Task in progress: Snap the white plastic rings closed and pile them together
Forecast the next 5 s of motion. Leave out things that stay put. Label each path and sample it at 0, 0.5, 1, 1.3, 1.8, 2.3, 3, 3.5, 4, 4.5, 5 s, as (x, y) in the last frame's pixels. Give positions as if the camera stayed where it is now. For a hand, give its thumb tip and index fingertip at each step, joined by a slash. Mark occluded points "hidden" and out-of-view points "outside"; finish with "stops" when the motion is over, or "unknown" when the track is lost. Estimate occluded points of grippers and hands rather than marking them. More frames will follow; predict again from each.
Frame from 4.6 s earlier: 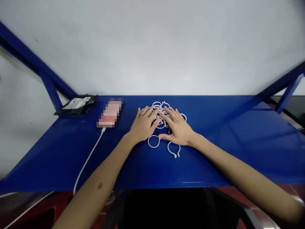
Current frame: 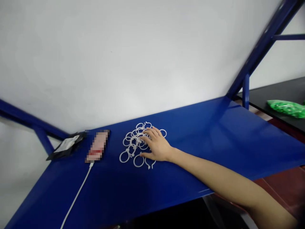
white plastic snap ring: (151, 162) (151, 162) (151, 162) (151, 162) (151, 162) (151, 162) (151, 162) (151, 162) (146, 155) (143, 152) (142, 158)
right hand: (140, 155)/(140, 137) (146, 144)/(148, 130) (153, 133)/(154, 126) (153, 133)/(152, 132) (149, 139)/(149, 138) (150, 140)/(148, 138) (151, 140)/(149, 139) (154, 140)/(150, 140) (150, 159)/(149, 161) (149, 150)/(147, 150) (148, 153)/(148, 151)

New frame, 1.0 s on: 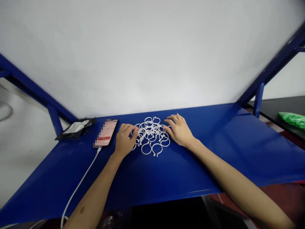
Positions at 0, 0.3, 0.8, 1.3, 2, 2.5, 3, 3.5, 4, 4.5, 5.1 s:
white plastic snap ring: (157, 149) (157, 149) (157, 149) (157, 149) (157, 149) (157, 149) (156, 148) (156, 142) (156, 147) (157, 149) (187, 124)
left hand: (137, 128)/(139, 130) (136, 128)/(137, 132) (138, 129)/(139, 133) (144, 136)/(150, 129) (146, 137)/(151, 131) (146, 136)/(152, 131) (147, 137)/(152, 136) (154, 143)/(157, 140) (155, 142)/(154, 141) (155, 143)/(155, 146) (151, 139)/(151, 140)
right hand: (164, 127)/(164, 121) (164, 127)/(163, 126) (160, 133)/(159, 132) (160, 134)/(158, 132) (161, 134)/(158, 133) (164, 134)/(160, 134) (159, 152)/(157, 153) (161, 142)/(158, 142) (159, 145)/(159, 144) (160, 147)/(157, 149) (188, 121)/(185, 120)

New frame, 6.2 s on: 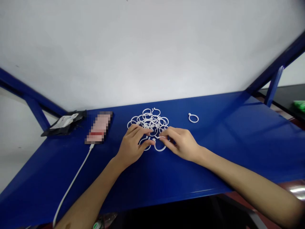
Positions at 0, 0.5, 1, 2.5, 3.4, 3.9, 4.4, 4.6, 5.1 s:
white plastic snap ring: (160, 144) (159, 148) (162, 141) (188, 114) stops
white plastic snap ring: hidden hidden hidden (165, 135) (160, 149) (162, 142) (185, 116) stops
left hand: (156, 142)/(153, 133) (156, 144)/(152, 138) (153, 138)/(150, 138) (150, 135)/(150, 137) (156, 142)/(152, 139) (154, 138)/(151, 139) (150, 134)/(149, 136) (150, 134)/(150, 137) (152, 136)/(150, 138)
right hand: (162, 138)/(162, 139) (161, 145)/(158, 146) (164, 137)/(160, 137) (168, 136)/(167, 136) (160, 148)/(159, 148) (164, 140)/(159, 140) (185, 111)/(184, 109) (170, 126)/(172, 126) (167, 132)/(168, 132)

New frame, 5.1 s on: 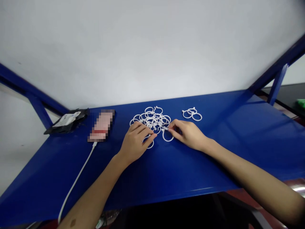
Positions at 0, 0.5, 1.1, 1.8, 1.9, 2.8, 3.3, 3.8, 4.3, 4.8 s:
white plastic snap ring: (168, 135) (163, 149) (165, 141) (187, 116) (187, 117) (189, 122) stops
white plastic snap ring: hidden hidden hidden (164, 124) (164, 124) (161, 135) (166, 145) (166, 150) (179, 121) (190, 116)
left hand: (156, 134)/(153, 136) (158, 138)/(154, 138) (158, 137)/(155, 139) (154, 134)/(154, 136) (155, 134)/(154, 137) (159, 140)/(158, 133) (159, 141)/(159, 139) (159, 140)/(159, 142) (153, 132)/(155, 132) (152, 132)/(153, 132)
right hand: (170, 130)/(170, 130) (164, 146)/(163, 146) (167, 137)/(165, 137) (185, 111)/(183, 107) (179, 117)/(175, 110) (166, 135)/(161, 132) (164, 140)/(162, 139) (164, 146)/(163, 147) (176, 120)/(174, 120) (186, 109)/(184, 107)

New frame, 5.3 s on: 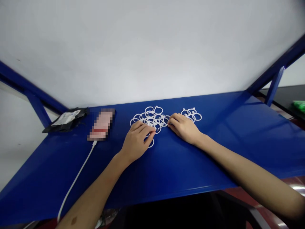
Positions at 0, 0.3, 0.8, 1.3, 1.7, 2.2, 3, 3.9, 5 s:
white plastic snap ring: (167, 120) (165, 128) (163, 145) (163, 150) (168, 131) (184, 115) stops
white plastic snap ring: hidden hidden (165, 122) (165, 122) (165, 122) (165, 122) (166, 127) (164, 127) (167, 140)
left hand: (153, 132)/(155, 132) (155, 131)/(155, 121) (159, 137)/(159, 138) (159, 138)/(162, 143) (156, 133)/(156, 132) (154, 132)/(156, 134) (161, 144)/(160, 131) (156, 133)/(157, 124) (161, 139)/(163, 136)
right hand: (169, 124)/(168, 125) (165, 134)/(164, 133) (163, 140)/(161, 139) (165, 146)/(163, 148) (171, 126)/(166, 126) (190, 107)/(187, 104) (167, 133)/(166, 130) (170, 129)/(169, 130) (164, 135)/(162, 134)

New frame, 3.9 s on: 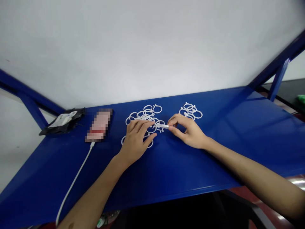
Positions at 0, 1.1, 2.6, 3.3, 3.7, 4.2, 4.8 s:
white plastic snap ring: (163, 127) (166, 140) (180, 117) (184, 113) (184, 113) (184, 113) hidden
white plastic snap ring: (160, 125) (160, 125) (160, 125) (163, 128) (166, 120) stops
left hand: (155, 133)/(155, 124) (159, 139)/(162, 136) (155, 131)/(154, 131) (154, 134)/(157, 129) (155, 135)/(156, 132) (155, 134)/(156, 133) (162, 139)/(165, 130)
right hand: (169, 128)/(168, 129) (163, 135)/(161, 134) (180, 114)/(176, 113) (166, 125)/(163, 126) (168, 123)/(169, 118) (169, 120)/(170, 119) (170, 123)/(168, 122)

